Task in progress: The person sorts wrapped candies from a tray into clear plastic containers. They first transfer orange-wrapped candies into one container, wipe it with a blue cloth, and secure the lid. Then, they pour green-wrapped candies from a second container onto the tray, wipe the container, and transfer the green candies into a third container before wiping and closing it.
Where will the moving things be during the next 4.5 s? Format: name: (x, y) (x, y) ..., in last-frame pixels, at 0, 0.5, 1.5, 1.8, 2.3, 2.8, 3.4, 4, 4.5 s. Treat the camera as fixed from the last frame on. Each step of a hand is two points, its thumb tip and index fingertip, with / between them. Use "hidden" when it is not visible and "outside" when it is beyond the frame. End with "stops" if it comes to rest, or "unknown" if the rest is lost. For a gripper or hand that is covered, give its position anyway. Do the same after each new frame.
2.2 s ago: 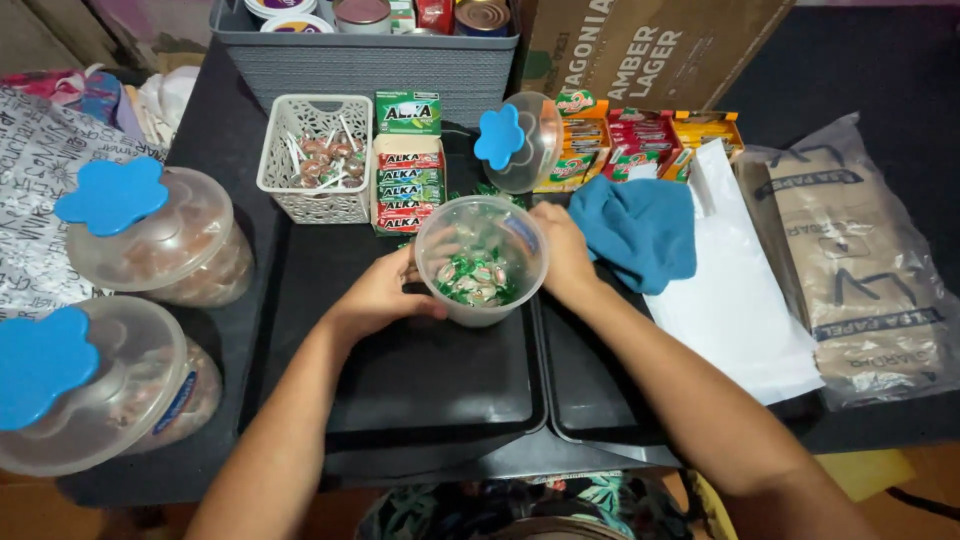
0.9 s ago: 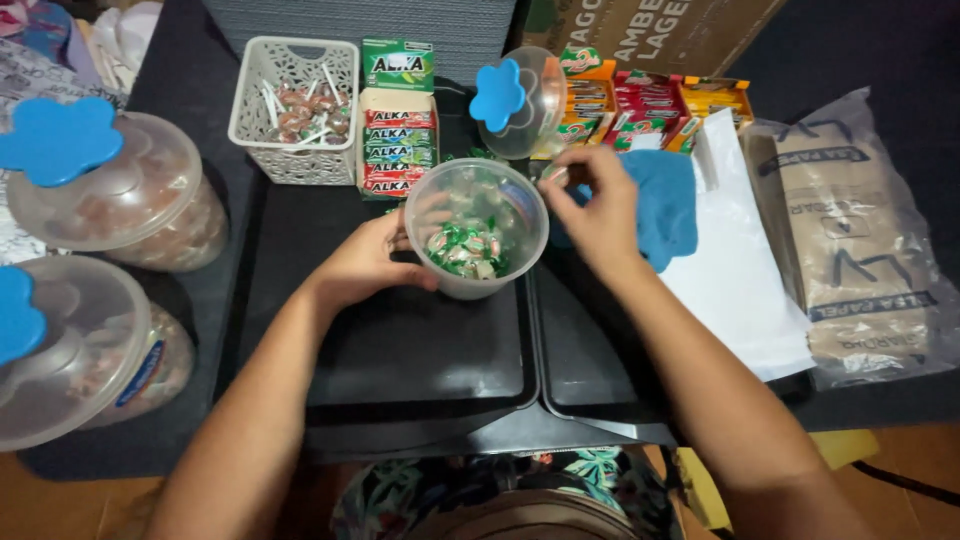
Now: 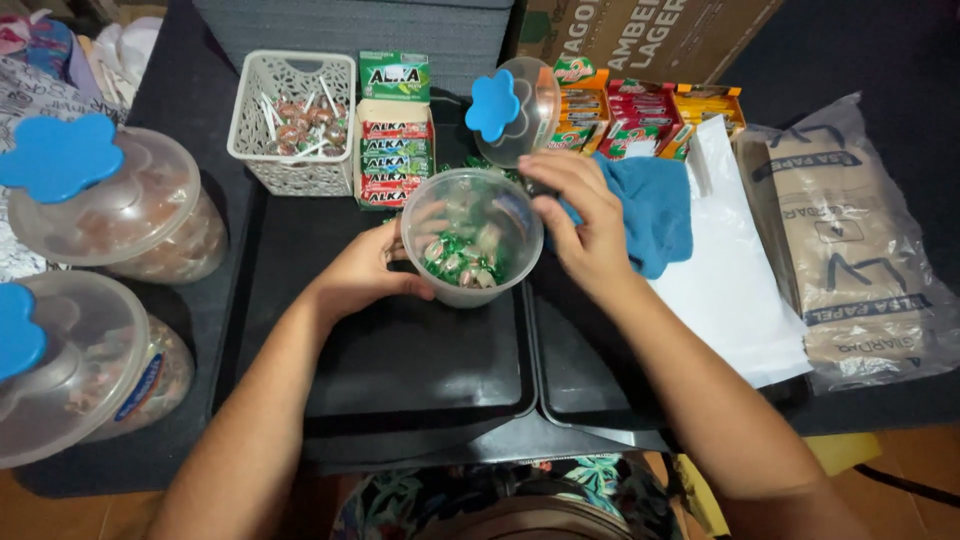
clear plastic container: (471, 239) (449, 227) (301, 142) (416, 212) (466, 213) (466, 214) (462, 208) stops
left hand: (446, 309)/(451, 226) (426, 293)/(428, 200) (325, 237)/(258, 131) (388, 289)/(379, 185) (436, 277)/(422, 195) (460, 286)/(435, 195) (455, 284)/(430, 205) (451, 277)/(422, 197) (449, 275)/(423, 199)
right hand: (535, 196)/(518, 167) (497, 251)/(503, 232) (361, 258)/(346, 252) (475, 262)/(467, 239) (569, 174)/(565, 156) (526, 186)/(509, 166) (551, 243)/(551, 228) (561, 198)/(564, 125) (555, 205)/(560, 193)

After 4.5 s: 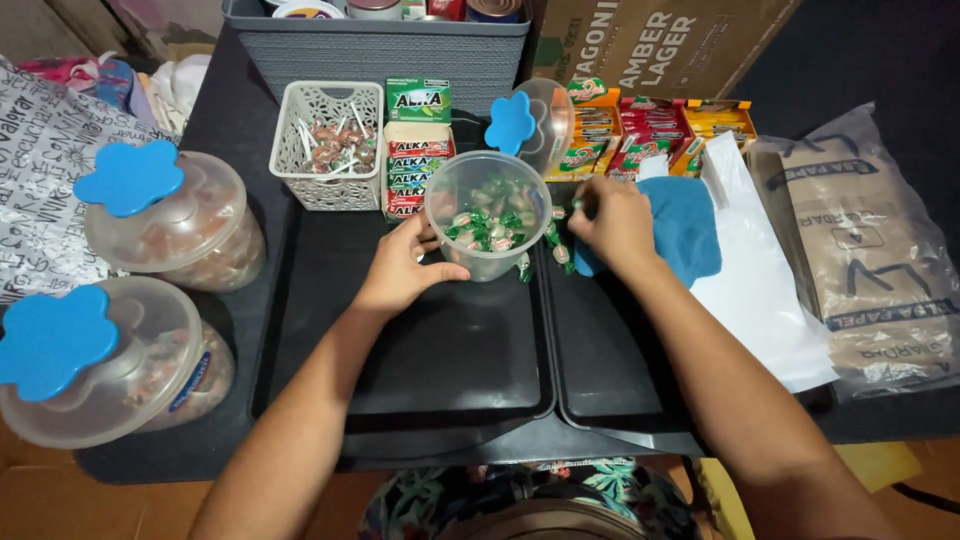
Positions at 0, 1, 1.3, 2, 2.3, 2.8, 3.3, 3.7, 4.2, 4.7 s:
right hand: (577, 214)/(582, 202) (561, 186)/(561, 180) (550, 225)/(552, 204) (570, 189)/(553, 175) (544, 223)/(530, 216) (570, 203)/(549, 185) (570, 235)/(553, 209) (578, 208)/(550, 210) (553, 243)/(560, 222) (565, 197)/(554, 179)

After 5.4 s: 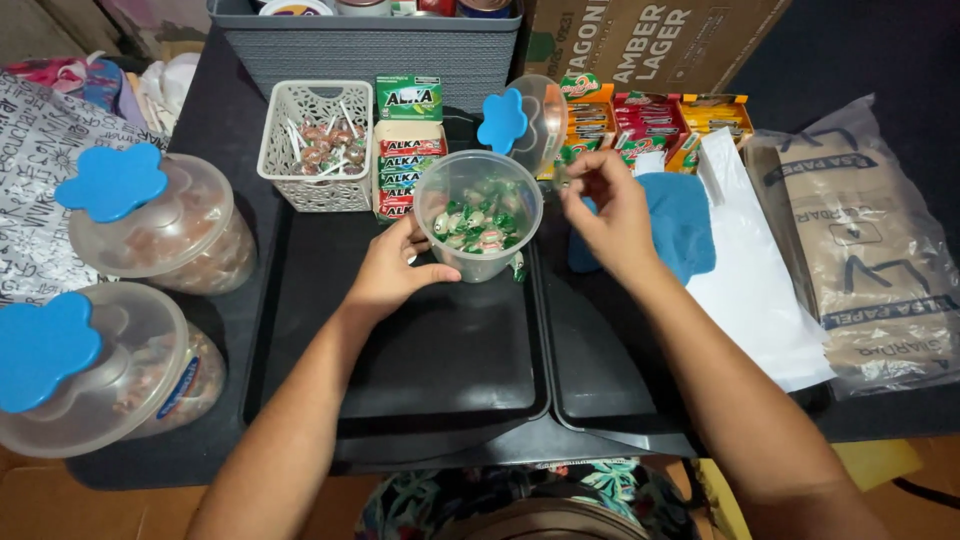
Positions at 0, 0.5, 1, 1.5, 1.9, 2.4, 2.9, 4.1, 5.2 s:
clear plastic container: (477, 214) (477, 217) (476, 218) (478, 218) (476, 218) (414, 181) (411, 180) (493, 224) (490, 224)
left hand: (468, 282)/(445, 215) (466, 282)/(443, 209) (461, 286)/(441, 216) (460, 284)/(438, 215) (456, 284)/(436, 214) (406, 245)/(380, 179) (407, 246)/(375, 177) (467, 283)/(450, 219) (467, 285)/(450, 227)
right hand: (563, 192)/(571, 170) (520, 243)/(536, 226) (531, 208)/(532, 182) (518, 272)/(525, 242) (525, 203)/(525, 174) (466, 230)/(468, 184) (468, 244)/(480, 228) (519, 222)/(550, 131) (557, 240)/(557, 216)

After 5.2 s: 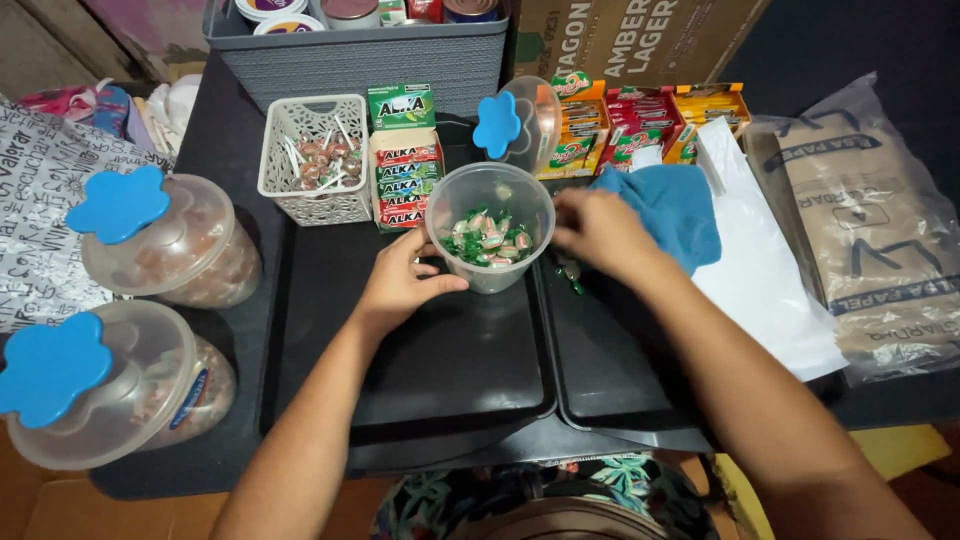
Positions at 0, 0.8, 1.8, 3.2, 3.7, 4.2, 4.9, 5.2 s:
right hand: (557, 239)/(556, 215) (561, 221)/(558, 199) (553, 220)/(550, 204) (563, 227)/(565, 206) (557, 173)/(558, 190) (558, 192)/(567, 184) (557, 255)/(554, 233) (559, 264)/(552, 237)

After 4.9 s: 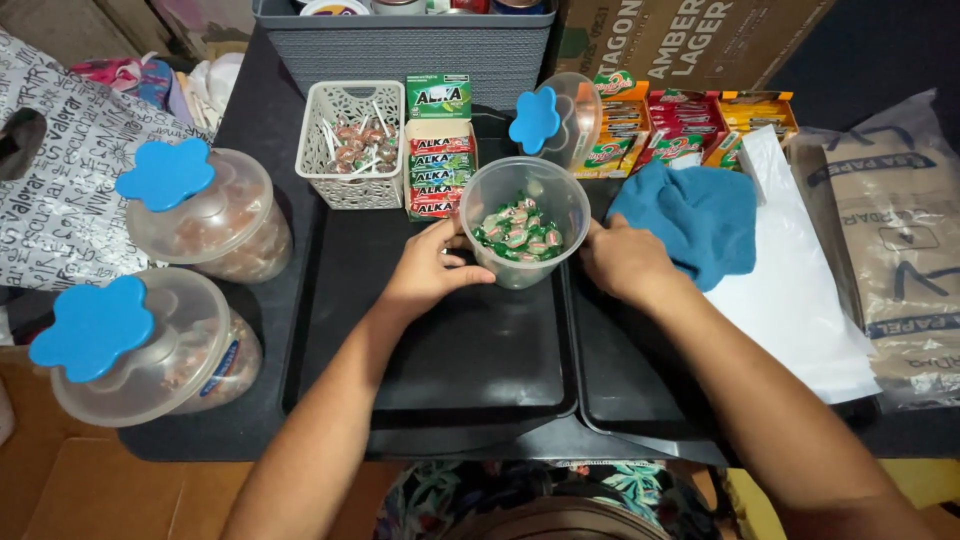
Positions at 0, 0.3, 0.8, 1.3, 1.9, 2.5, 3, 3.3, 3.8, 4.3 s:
clear lid with blue flower knob: (555, 121) (555, 121) (555, 121) (555, 121) (555, 121) (555, 121) (580, 120) (584, 181) (596, 346) (601, 265)
blue cloth: (690, 218) (690, 218) (690, 218) (690, 218) (690, 218) (691, 213) (803, 165) (839, 186) (673, 251) (657, 315)
left hand: (496, 282)/(481, 220) (496, 282)/(480, 219) (500, 283)/(486, 228) (496, 284)/(491, 225) (499, 286)/(482, 221) (434, 226)/(447, 193) (563, 113)/(536, 95) unknown
right hand: (588, 256)/(586, 233) (590, 265)/(584, 237) (604, 184)/(586, 178) (591, 175)/(578, 165) (542, 221)/(544, 195) (639, 246)/(639, 206) (790, 166)/(814, 129) (879, 175)/outside (646, 293)/(670, 227) (609, 312)/(610, 261)

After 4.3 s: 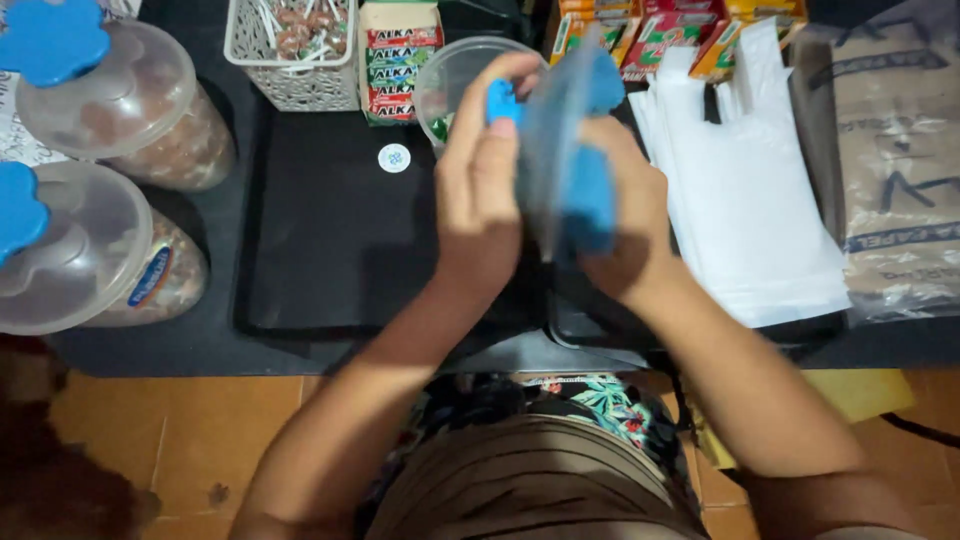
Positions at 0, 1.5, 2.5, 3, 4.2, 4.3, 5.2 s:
clear plastic container: (450, 90) (450, 90) (450, 90) (450, 90) (450, 90) (450, 90) (494, 120)
clear lid with blue flower knob: (546, 138) (561, 131) (700, 172) (683, 180) (491, 71) (493, 74) (496, 78)
blue cloth: (585, 168) (620, 200) (696, 136) (805, 178) (595, 202) stops
left hand: (514, 138)/(539, 74) (463, 168)/(513, 104) (661, 263)/(710, 222) (722, 280)/(646, 129) (509, 96)/(456, 15) (515, 103)/(463, 17) (520, 122)/(465, 26)
right hand: (559, 199)/(563, 142) (592, 256)/(588, 183) (677, 216)/(717, 105) (681, 234)/(688, 171) (573, 287)/(598, 207) (571, 277)/(602, 203) (569, 266)/(598, 191)

